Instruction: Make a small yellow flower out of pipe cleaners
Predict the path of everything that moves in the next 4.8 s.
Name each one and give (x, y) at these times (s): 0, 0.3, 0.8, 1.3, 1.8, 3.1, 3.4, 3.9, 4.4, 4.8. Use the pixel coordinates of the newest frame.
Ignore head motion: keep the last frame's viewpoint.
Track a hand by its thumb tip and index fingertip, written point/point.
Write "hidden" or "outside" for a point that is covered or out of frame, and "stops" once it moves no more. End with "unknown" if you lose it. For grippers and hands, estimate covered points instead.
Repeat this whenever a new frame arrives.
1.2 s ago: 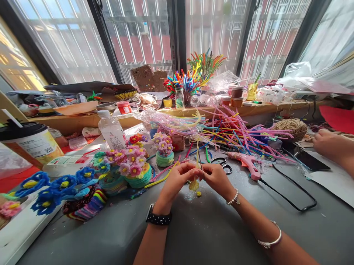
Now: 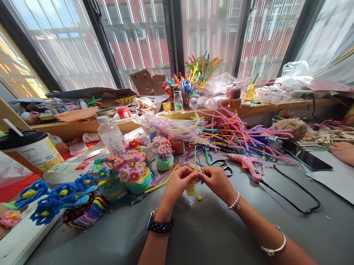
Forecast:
yellow pipe cleaner flower: (194, 175) (196, 176) (196, 175) (194, 172) (190, 174) (193, 187) stops
left hand: (200, 174)/(197, 177) (201, 175)/(199, 178) (201, 175)/(200, 178) (196, 169)/(199, 173) (192, 170)/(192, 180) (199, 175)/(198, 183) (200, 176)/(197, 179) (199, 175)/(195, 171) stops
right hand: (194, 172)/(205, 184) (192, 174)/(205, 184) (196, 169)/(207, 182) (200, 166)/(201, 180) (198, 177)/(193, 184) (193, 182)/(201, 188) (194, 180)/(199, 188) (197, 179)/(197, 188) (191, 178)/(199, 188) (194, 179)/(200, 190)

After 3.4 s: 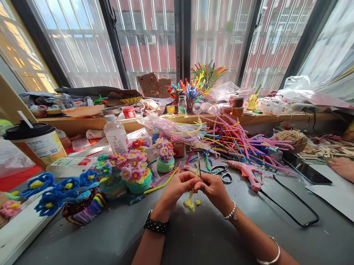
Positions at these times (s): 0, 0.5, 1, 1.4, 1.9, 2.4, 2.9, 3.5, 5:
yellow pipe cleaner flower: (193, 189) (193, 186) (193, 188) (193, 188) (193, 188) (193, 187) (192, 185) (190, 181) (188, 182)
left hand: (201, 180)/(198, 183) (200, 179)/(196, 175) (199, 178)/(197, 174) (199, 179)/(197, 174) (199, 179)/(197, 176) (200, 180)/(197, 175) (198, 176)/(194, 178) (195, 172)/(194, 178) (193, 171)/(192, 178)
right hand: (195, 184)/(198, 192) (198, 183)/(196, 193) (192, 182)/(199, 193) (194, 183)/(199, 194) (196, 182)/(197, 193) (198, 180)/(198, 193) (202, 174)/(201, 189) (200, 178)/(197, 190) (196, 181)/(196, 194)

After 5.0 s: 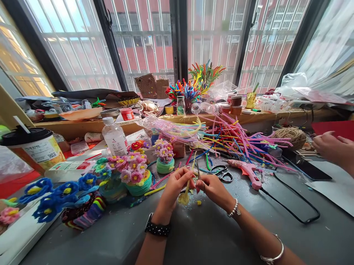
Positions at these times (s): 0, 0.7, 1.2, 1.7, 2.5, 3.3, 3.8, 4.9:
yellow pipe cleaner flower: (189, 183) (193, 187) (193, 185) (192, 188) (192, 181) (189, 182) (191, 187) (192, 189)
left hand: (194, 171)/(193, 178) (198, 175)/(196, 182) (198, 174)/(196, 180) (198, 175)/(195, 182) (193, 171)/(193, 171) (194, 172)/(190, 170) (196, 173)/(191, 166) (197, 176)/(191, 170)

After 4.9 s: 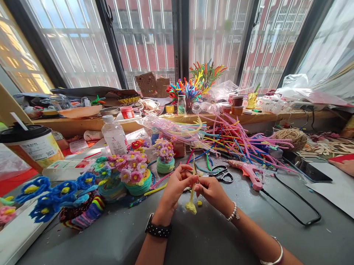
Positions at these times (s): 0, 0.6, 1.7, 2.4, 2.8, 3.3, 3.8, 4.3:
yellow pipe cleaner flower: (192, 190) (193, 192) (193, 181) (190, 178) (190, 179) (193, 183) stops
left hand: (198, 177)/(191, 170) (197, 175)/(193, 169) (196, 174)/(193, 179) (192, 168)/(191, 174) (190, 170)/(190, 173) (192, 174)/(192, 177) (191, 174)/(192, 178) (191, 173)/(190, 179)

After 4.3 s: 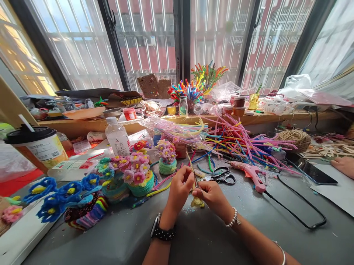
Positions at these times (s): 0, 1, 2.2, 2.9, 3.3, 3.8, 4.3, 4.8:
yellow pipe cleaner flower: (195, 184) (194, 187) (195, 175) hidden hidden hidden (193, 173) (200, 183)
small metal scissors: (195, 180) (196, 179) (203, 172) (183, 223) (182, 217) (184, 215) (210, 168) (223, 165)
left hand: (193, 174)/(192, 179) (194, 176)/(192, 181) (192, 173)/(192, 171) (191, 172)/(192, 172) (191, 171)/(191, 172) (190, 171)/(191, 172) (195, 167)/(193, 167) (207, 178)/(201, 175)
right hand: (191, 190)/(204, 196) (193, 188)/(197, 202) (199, 178)/(197, 191) (184, 259)/(190, 243) (182, 253)/(192, 241) (185, 248)/(191, 238) (206, 172)/(201, 185) (210, 166)/(209, 169)

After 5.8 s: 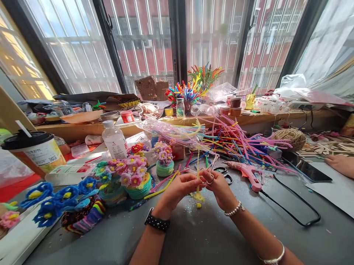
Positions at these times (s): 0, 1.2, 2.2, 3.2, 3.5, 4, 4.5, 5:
yellow pipe cleaner flower: (198, 179) (201, 183) (205, 181) (207, 185) (205, 185) (206, 188) (207, 188) (197, 178)
small metal scissors: (212, 166) (212, 170) (214, 170) (210, 170) (206, 169) (206, 169) (202, 173) (199, 175)
left hand: (201, 182)/(202, 184) (203, 184)/(205, 186) (206, 186)/(208, 186) (208, 189)/(210, 191) (206, 188)/(207, 191) (208, 193)/(210, 196) (208, 190)/(211, 192) (198, 179)/(200, 182)
right hand: (201, 171)/(199, 178) (202, 173)/(205, 183) (204, 173)/(208, 185) (198, 172)/(197, 182) (196, 174)/(196, 182) (199, 177)/(206, 187) (202, 185)/(205, 189) (197, 180)/(202, 186)

